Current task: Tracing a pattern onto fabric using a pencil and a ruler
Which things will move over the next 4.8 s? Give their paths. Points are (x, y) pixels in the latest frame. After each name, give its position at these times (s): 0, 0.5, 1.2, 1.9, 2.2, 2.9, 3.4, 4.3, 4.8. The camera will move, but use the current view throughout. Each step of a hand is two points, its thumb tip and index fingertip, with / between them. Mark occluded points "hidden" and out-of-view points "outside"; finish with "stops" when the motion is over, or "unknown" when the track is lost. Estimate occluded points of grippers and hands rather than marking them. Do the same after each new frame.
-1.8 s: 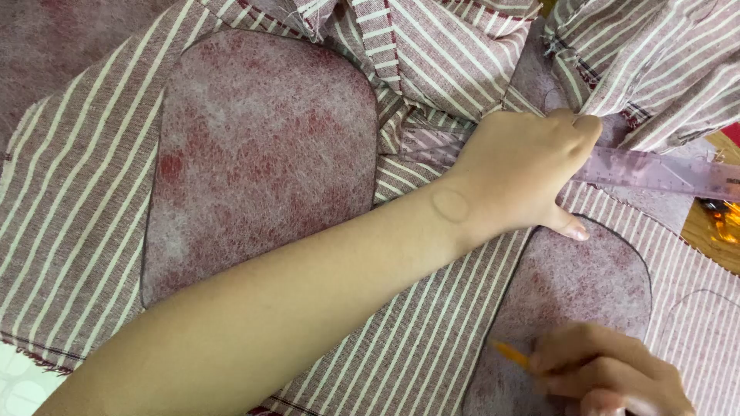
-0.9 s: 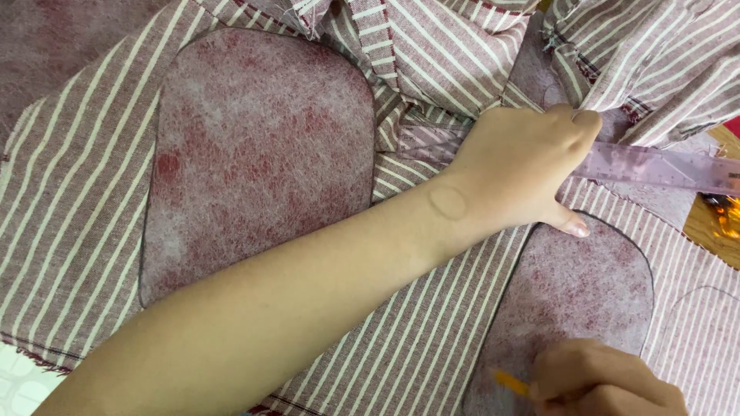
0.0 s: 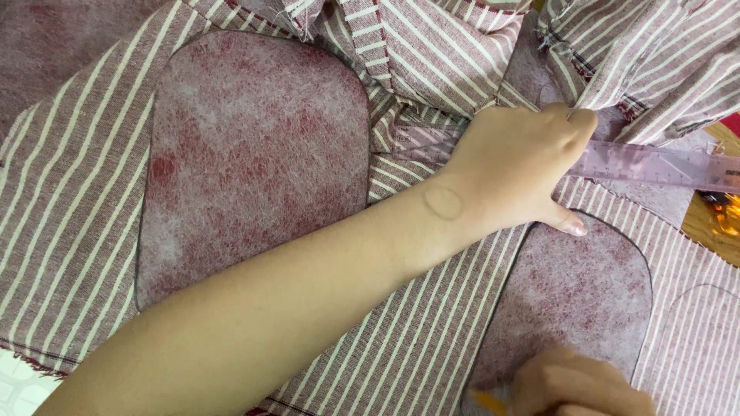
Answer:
orange pencil: (495, 404) (485, 408) (499, 399) outside outside outside outside outside outside
left hand: (583, 241)/(583, 122) (582, 239)/(583, 120) (579, 236)/(575, 129) (573, 231)/(572, 115) (589, 215)/(552, 143) (582, 216)/(566, 126) (574, 220)/(565, 130) stops
right hand: (538, 399)/outside (564, 389)/(569, 384) outside outside outside (693, 196)/(697, 209) (657, 194)/(668, 225) (651, 196)/(663, 229) (647, 198)/(654, 229)

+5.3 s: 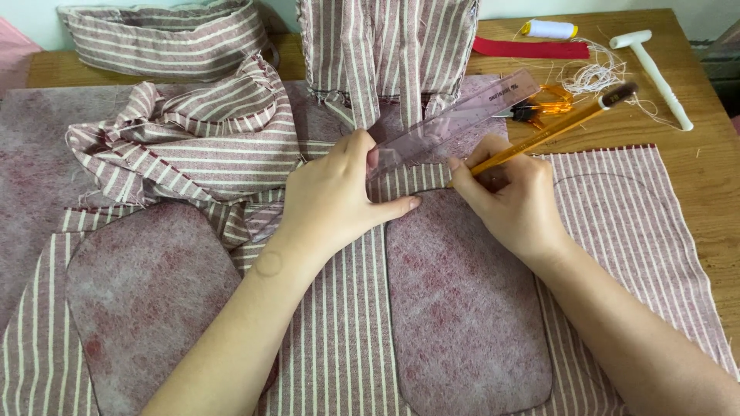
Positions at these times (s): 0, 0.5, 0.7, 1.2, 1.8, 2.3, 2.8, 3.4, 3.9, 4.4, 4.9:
orange pencil: (541, 138) (561, 131) (545, 133) (533, 135) (552, 135) (552, 135) (532, 128) (524, 131) (521, 138) (530, 135) (518, 144)
right hand: (451, 165)/(469, 184) (456, 155)/(467, 170) (446, 161)/(459, 172) (444, 165)/(463, 183) (447, 160)/(459, 173) (459, 158)/(460, 152) (446, 165)/(458, 175) (446, 168)/(457, 177) (440, 173)/(450, 183) (447, 167)/(455, 177) (438, 176)/(443, 181)

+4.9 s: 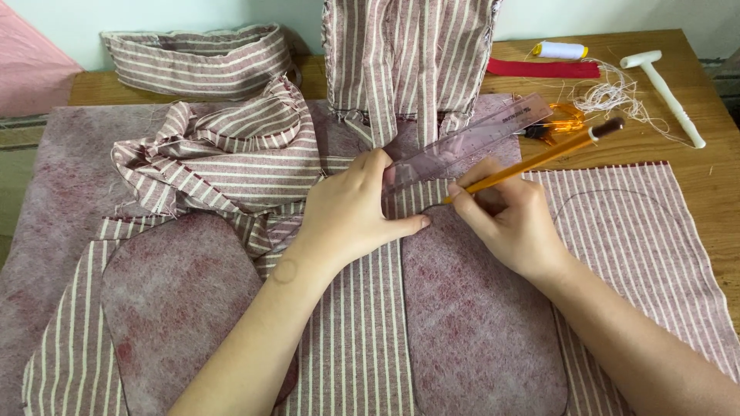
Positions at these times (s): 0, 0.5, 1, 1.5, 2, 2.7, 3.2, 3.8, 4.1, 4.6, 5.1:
orange pencil: (532, 163) (526, 173) (558, 150) (526, 160) (519, 178) (526, 167) (522, 169) (511, 185) (503, 195) (514, 179) (543, 157)
left hand: (429, 226)/(387, 174) (428, 226)/(387, 171) (434, 228)/(386, 167) (432, 243)/(384, 156) (429, 244)/(384, 157) (429, 254)/(388, 167) (428, 254)/(388, 169) (430, 254)/(386, 171) (429, 255)/(389, 173) (429, 255)/(385, 168) (429, 252)/(387, 162)
right hand: (453, 193)/(458, 198) (448, 199)/(450, 201) (463, 181)/(466, 184) (466, 186)/(460, 178) (443, 207)/(440, 201) (453, 190)/(454, 190) (448, 195)/(450, 192) (438, 211)/(435, 209) (431, 224)/(427, 218) (441, 208)/(438, 207) (465, 183)/(465, 182)

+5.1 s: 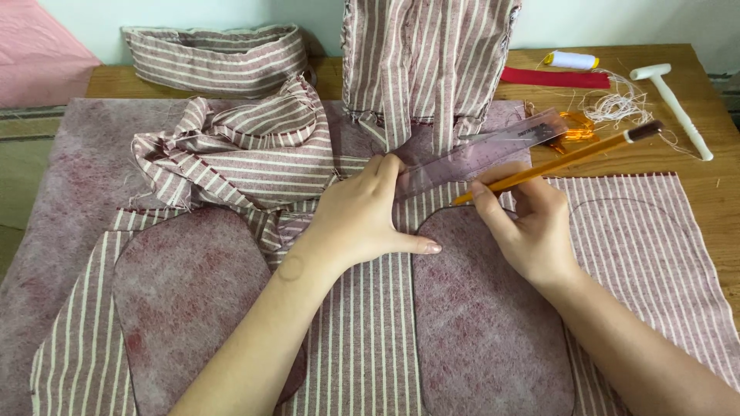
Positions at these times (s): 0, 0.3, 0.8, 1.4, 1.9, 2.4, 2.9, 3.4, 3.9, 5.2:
orange pencil: (555, 164) (543, 166) (541, 167) (561, 151) (568, 146) (562, 147) (557, 152) (559, 148) (568, 145) (586, 137)
left hand: (438, 255)/(398, 164) (440, 224)/(400, 173) (439, 226)/(401, 176) (443, 227)/(402, 180) (443, 226)/(401, 188) stops
right hand: (476, 187)/(476, 186) (470, 190)/(471, 188) (468, 192)/(472, 184) (490, 182)/(493, 174) (492, 182)/(496, 178) (486, 184)/(492, 177) (475, 187)/(489, 179) (493, 187)/(500, 181) (496, 184)/(502, 177) (515, 182)/(524, 175)

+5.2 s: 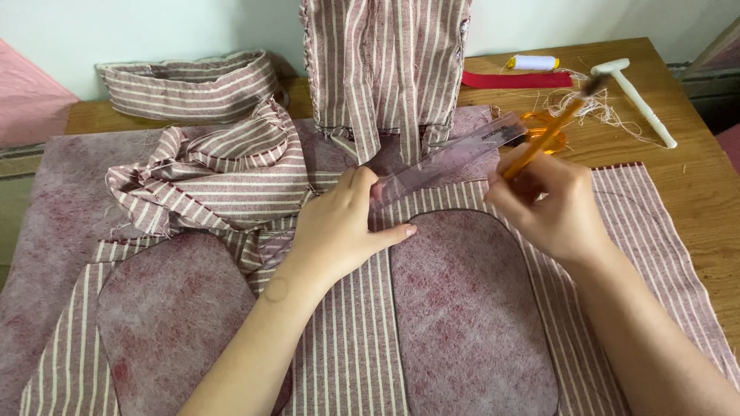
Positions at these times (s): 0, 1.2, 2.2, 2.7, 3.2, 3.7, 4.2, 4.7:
orange pencil: (547, 135) (516, 160) (531, 153) (607, 188) (570, 176) (557, 176) (554, 183) (678, 172)
left hand: (417, 233)/(377, 198) (416, 231)/(375, 192) (416, 233)/(375, 190) (416, 236)/(377, 195) (422, 228)/(376, 193) (417, 230)/(374, 202) (417, 231)/(374, 202) (411, 208)/(375, 199)
right hand: (486, 184)/(493, 176) (455, 196)/(452, 185) (462, 185)/(454, 177) (509, 151)/(522, 163) (449, 183)/(483, 201) (457, 173)/(496, 200) (460, 180)/(500, 200) (588, 114)/(577, 153)

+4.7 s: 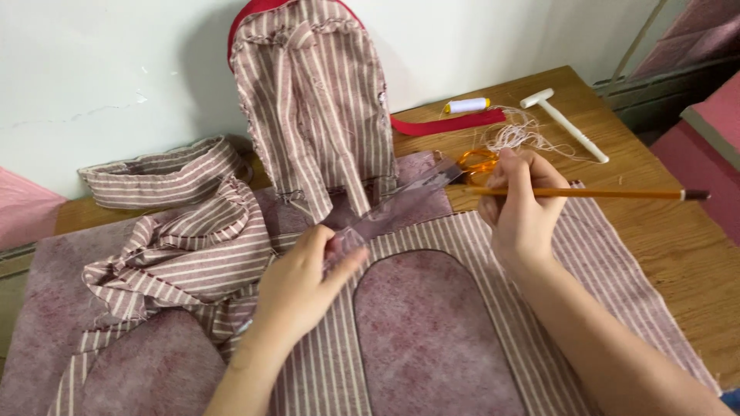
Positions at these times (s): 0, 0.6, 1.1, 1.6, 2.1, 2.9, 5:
orange pencil: (587, 193) (595, 193) (599, 176) (589, 178) (570, 169) (709, 155) (685, 153)
translucent purple ruler: (351, 239) (332, 255) stops
rounded pattern template, mottled purple with red reverse: (430, 344) (430, 344) (433, 352) outside outside outside outside
left hand: (367, 256)/(338, 251) (466, 391)/(452, 343) outside outside outside outside outside
right hand: (503, 151)/(501, 187) (552, 144)/(542, 170) (553, 134)/(548, 161) (538, 139)/(541, 161) (542, 135)/(544, 150) (689, 110)/(662, 151) (679, 107)/(665, 144)

